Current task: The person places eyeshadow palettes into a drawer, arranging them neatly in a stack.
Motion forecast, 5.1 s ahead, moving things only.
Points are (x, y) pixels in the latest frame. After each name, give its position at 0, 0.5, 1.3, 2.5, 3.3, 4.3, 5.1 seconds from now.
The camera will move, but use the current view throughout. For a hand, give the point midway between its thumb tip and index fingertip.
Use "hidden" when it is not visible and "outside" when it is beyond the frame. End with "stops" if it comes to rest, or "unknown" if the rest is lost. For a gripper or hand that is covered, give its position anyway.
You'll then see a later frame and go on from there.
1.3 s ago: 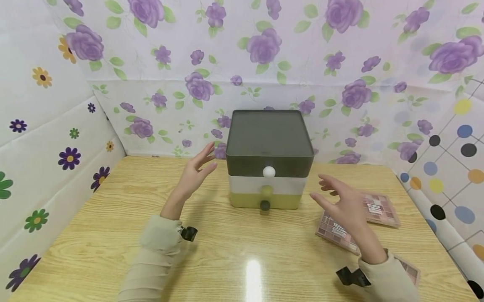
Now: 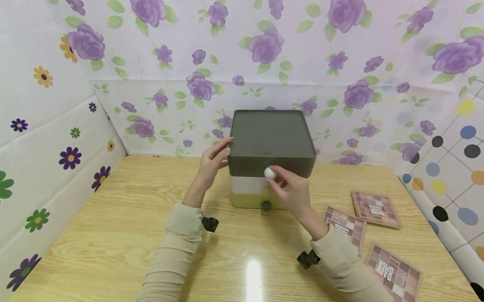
dark green drawer with white knob: (271, 166) (272, 172) (273, 184) (276, 197) stops
right hand: (265, 174) (267, 181) (268, 197) (271, 221) (311, 229) (339, 226) (339, 233)

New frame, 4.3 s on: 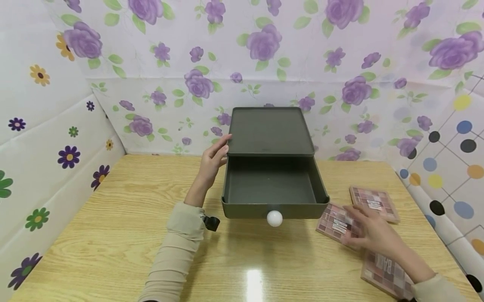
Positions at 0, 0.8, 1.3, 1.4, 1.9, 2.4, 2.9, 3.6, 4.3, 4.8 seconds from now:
pink eyeshadow palette: (339, 224) (339, 225) (340, 225) (341, 224) (347, 217) (357, 200) (361, 183) (328, 178) (289, 178) (266, 179)
right hand: (338, 221) (338, 228) (339, 227) (340, 227) (347, 221) (358, 205) (363, 190) (333, 184) (295, 183) (271, 184)

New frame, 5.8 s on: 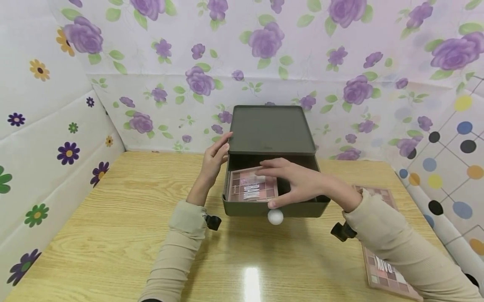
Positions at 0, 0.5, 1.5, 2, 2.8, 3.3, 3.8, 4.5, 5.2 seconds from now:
pink eyeshadow palette: (382, 195) (382, 195) (382, 195) (382, 195) (382, 195) (382, 195) (382, 195) (372, 203) (375, 203)
right hand: (259, 188) (272, 187) (329, 181) (339, 184) (356, 187) (362, 190) (372, 193) (376, 198) unknown

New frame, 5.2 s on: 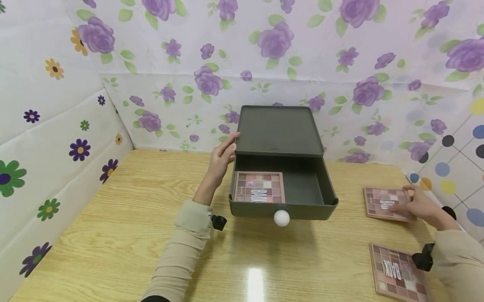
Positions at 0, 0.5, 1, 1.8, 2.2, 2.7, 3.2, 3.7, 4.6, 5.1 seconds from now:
pink eyeshadow palette: (389, 205) (391, 204) (396, 202) (398, 197) (399, 195) (398, 191) (396, 186) (387, 179) (343, 177) (322, 176)

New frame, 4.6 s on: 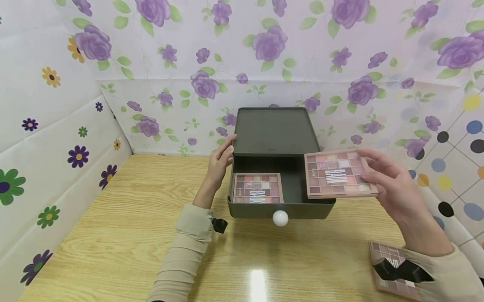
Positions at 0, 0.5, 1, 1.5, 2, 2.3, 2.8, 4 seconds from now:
pink eyeshadow palette: (339, 175) (318, 176) (299, 176) (280, 178) (262, 185) (259, 186) stops
right hand: (354, 161) (330, 162) (310, 162) (289, 166) (276, 175) (273, 178) (279, 182) (341, 185)

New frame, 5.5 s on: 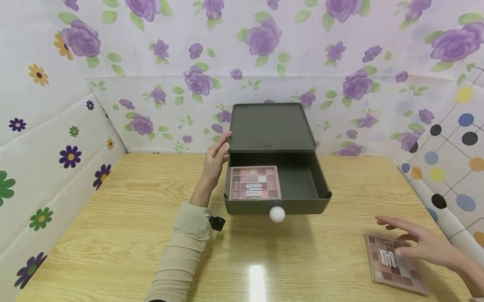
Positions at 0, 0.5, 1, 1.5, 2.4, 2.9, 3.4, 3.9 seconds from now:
pink eyeshadow palette: (395, 263) (395, 263) (395, 263) (395, 261) (397, 253) (399, 248) (401, 235) (400, 218)
right hand: (377, 228) (391, 243) (396, 250) (398, 253) unknown

